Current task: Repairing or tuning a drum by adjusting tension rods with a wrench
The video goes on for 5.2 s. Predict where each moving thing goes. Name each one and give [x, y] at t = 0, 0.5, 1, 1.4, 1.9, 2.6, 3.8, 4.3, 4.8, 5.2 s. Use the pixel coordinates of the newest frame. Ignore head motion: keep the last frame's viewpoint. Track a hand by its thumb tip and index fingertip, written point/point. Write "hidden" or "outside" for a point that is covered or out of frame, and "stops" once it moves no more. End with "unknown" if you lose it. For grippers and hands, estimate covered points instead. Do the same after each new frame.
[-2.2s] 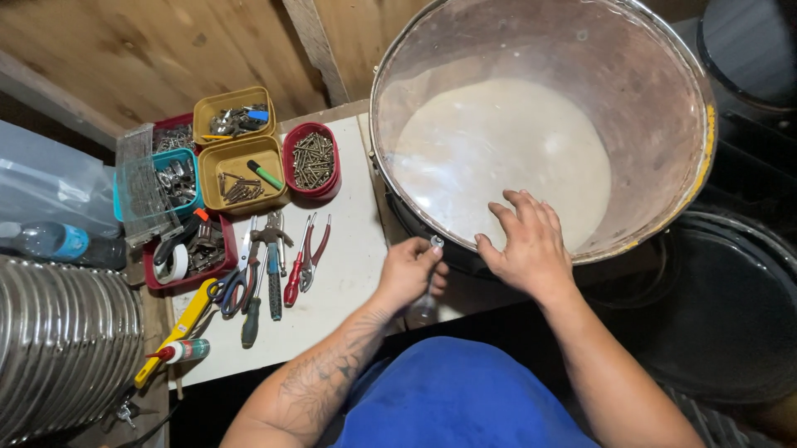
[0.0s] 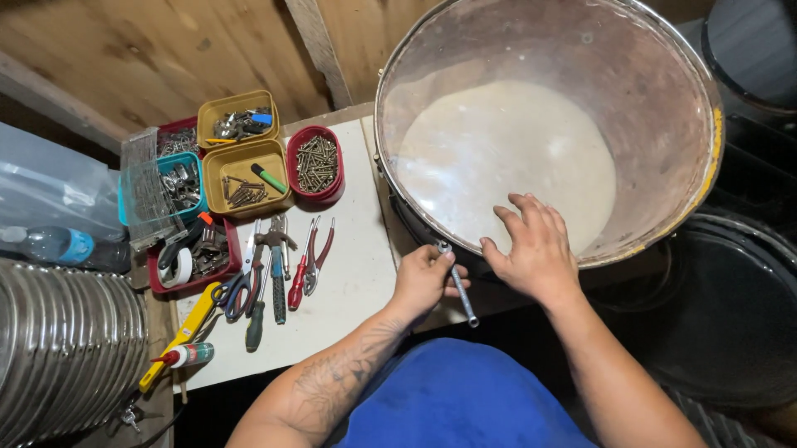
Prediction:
silver wrench: [460, 286] [444, 286] [418, 256] [469, 281] [429, 242] [433, 284] [474, 275] [426, 238] [440, 285] [430, 242]
left hand: [444, 249]/[446, 253] [448, 252]/[449, 251] [436, 256]/[434, 256] [451, 250]/[454, 254] [434, 248]/[431, 248] [443, 252]/[444, 256] [452, 247]/[457, 251] [428, 239]/[420, 241] [448, 258]/[447, 259] [436, 246]/[430, 250]

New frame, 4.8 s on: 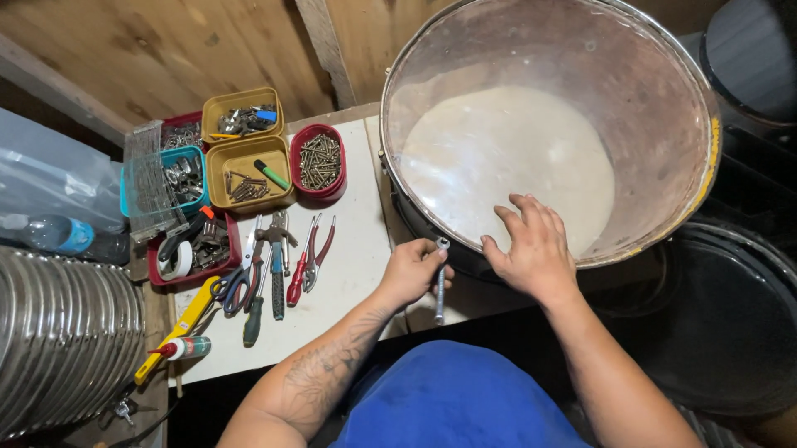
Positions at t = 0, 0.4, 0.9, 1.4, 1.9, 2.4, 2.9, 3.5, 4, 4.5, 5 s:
silver wrench: [441, 283] [432, 240] [433, 276] [472, 272] [433, 237] [438, 279] [473, 271] [435, 235] [460, 278] [467, 276] [434, 233]
left hand: [449, 255]/[448, 257] [437, 244]/[432, 247] [442, 249]/[442, 250] [452, 245]/[458, 250] [436, 243]/[430, 243] [444, 250]/[445, 251] [452, 244]/[457, 249] [434, 244]/[423, 243] [450, 246]/[450, 249] [451, 244]/[456, 249] [432, 242]/[422, 238]

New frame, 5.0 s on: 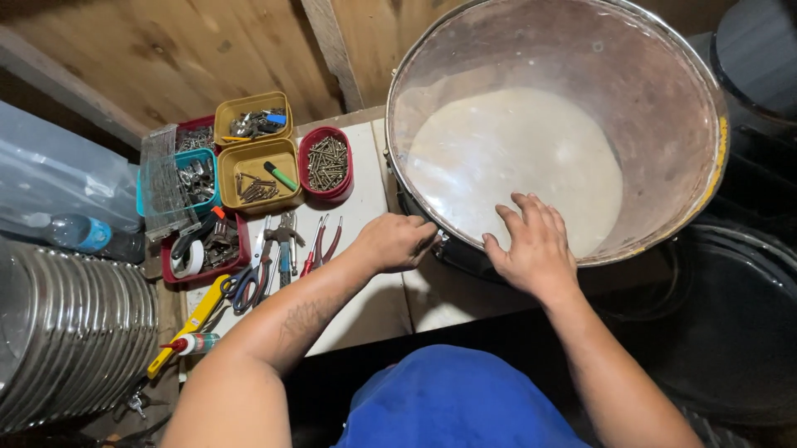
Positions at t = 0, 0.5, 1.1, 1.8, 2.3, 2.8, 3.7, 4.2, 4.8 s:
silver wrench: [436, 233] [447, 281] [460, 277] [433, 274] [473, 272] [464, 276] [423, 237] [425, 263] [435, 234]
left hand: [434, 242]/[424, 238] [449, 249]/[449, 251] [456, 244]/[460, 250] [444, 250]/[444, 251] [453, 243]/[460, 248] [450, 242]/[458, 250] [438, 235]/[437, 238] [437, 241]/[439, 240] [442, 239]/[430, 240]

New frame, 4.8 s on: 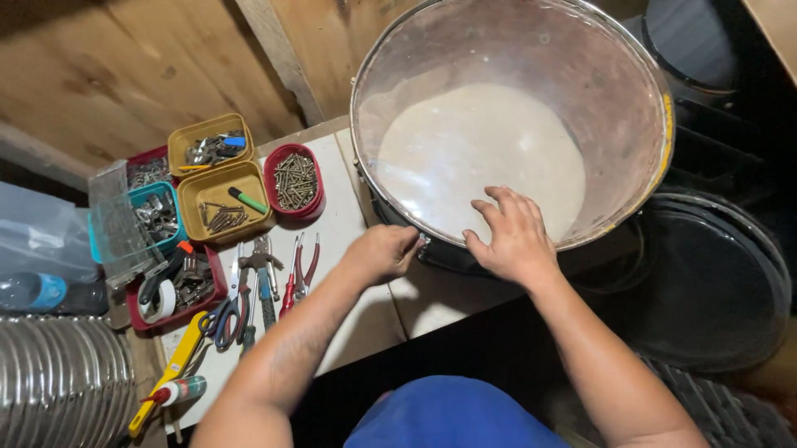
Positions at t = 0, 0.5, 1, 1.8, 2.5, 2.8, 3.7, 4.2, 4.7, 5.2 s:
silver wrench: [416, 239] [420, 277] [416, 253] [397, 192] [400, 201] [403, 186] [438, 222] [400, 190] [409, 231] [441, 219]
large drum with clear head: [512, 123] [512, 123] [510, 111] [499, 86] [512, 79] [513, 82] [505, 83] stops
left hand: [423, 243]/[411, 246] [425, 252]/[425, 251] [418, 226]/[419, 229] [401, 191]/[396, 196] [410, 197]/[407, 204] [408, 193]/[393, 197] [416, 197]/[422, 201] [407, 195]/[393, 198] [411, 205]/[413, 207] [421, 196]/[428, 202]
right hand: [465, 235]/[476, 206] [464, 234]/[474, 204] [459, 219]/[462, 192] [447, 188]/[452, 162] stops

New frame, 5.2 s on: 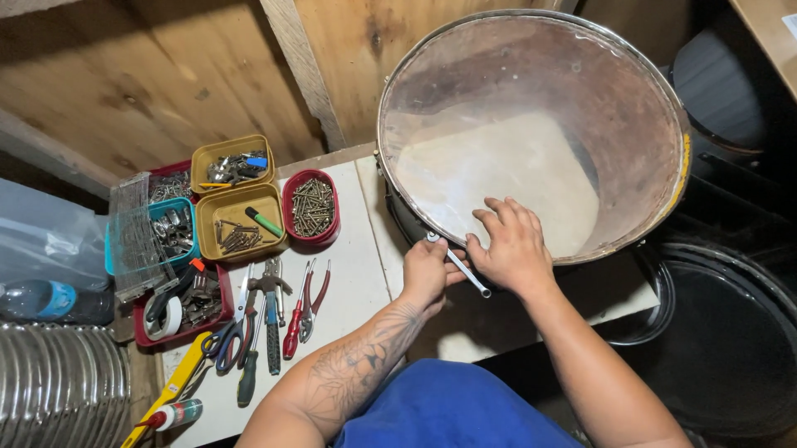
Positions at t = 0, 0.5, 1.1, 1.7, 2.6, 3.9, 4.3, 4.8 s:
silver wrench: [460, 265] [424, 263] [416, 257] [461, 265] [421, 233] [438, 282] [388, 269] [400, 260]
large drum with clear head: [534, 139] [534, 139] [534, 139] [534, 139] [534, 139] [527, 165] [522, 159] [517, 151]
left hand: [441, 240]/[447, 245] [429, 242]/[432, 248] [423, 244]/[424, 244] [441, 240]/[447, 245] [421, 241]/[415, 233] [458, 278]/[438, 300] [404, 271]/[400, 265] [411, 256]/[410, 253]
right hand: [469, 239]/[477, 215] [469, 239]/[477, 214] [470, 238]/[477, 214] [471, 238]/[478, 213] [471, 238]/[479, 214] [571, 256]/[572, 236] [549, 229]/[555, 219] [446, 248]/[451, 237]

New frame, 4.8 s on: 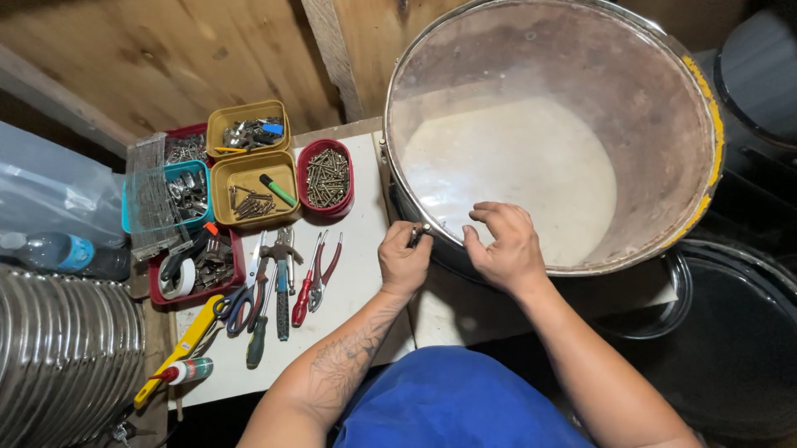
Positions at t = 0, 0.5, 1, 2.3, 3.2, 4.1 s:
silver wrench: [415, 236] [415, 238] [417, 237] [414, 228] [447, 248] [440, 252]
left hand: [426, 234]/[425, 230] [426, 239]/[424, 232] [428, 239]/[424, 231] [424, 233]/[415, 218] [440, 218]/[440, 226] [438, 223]/[434, 226]

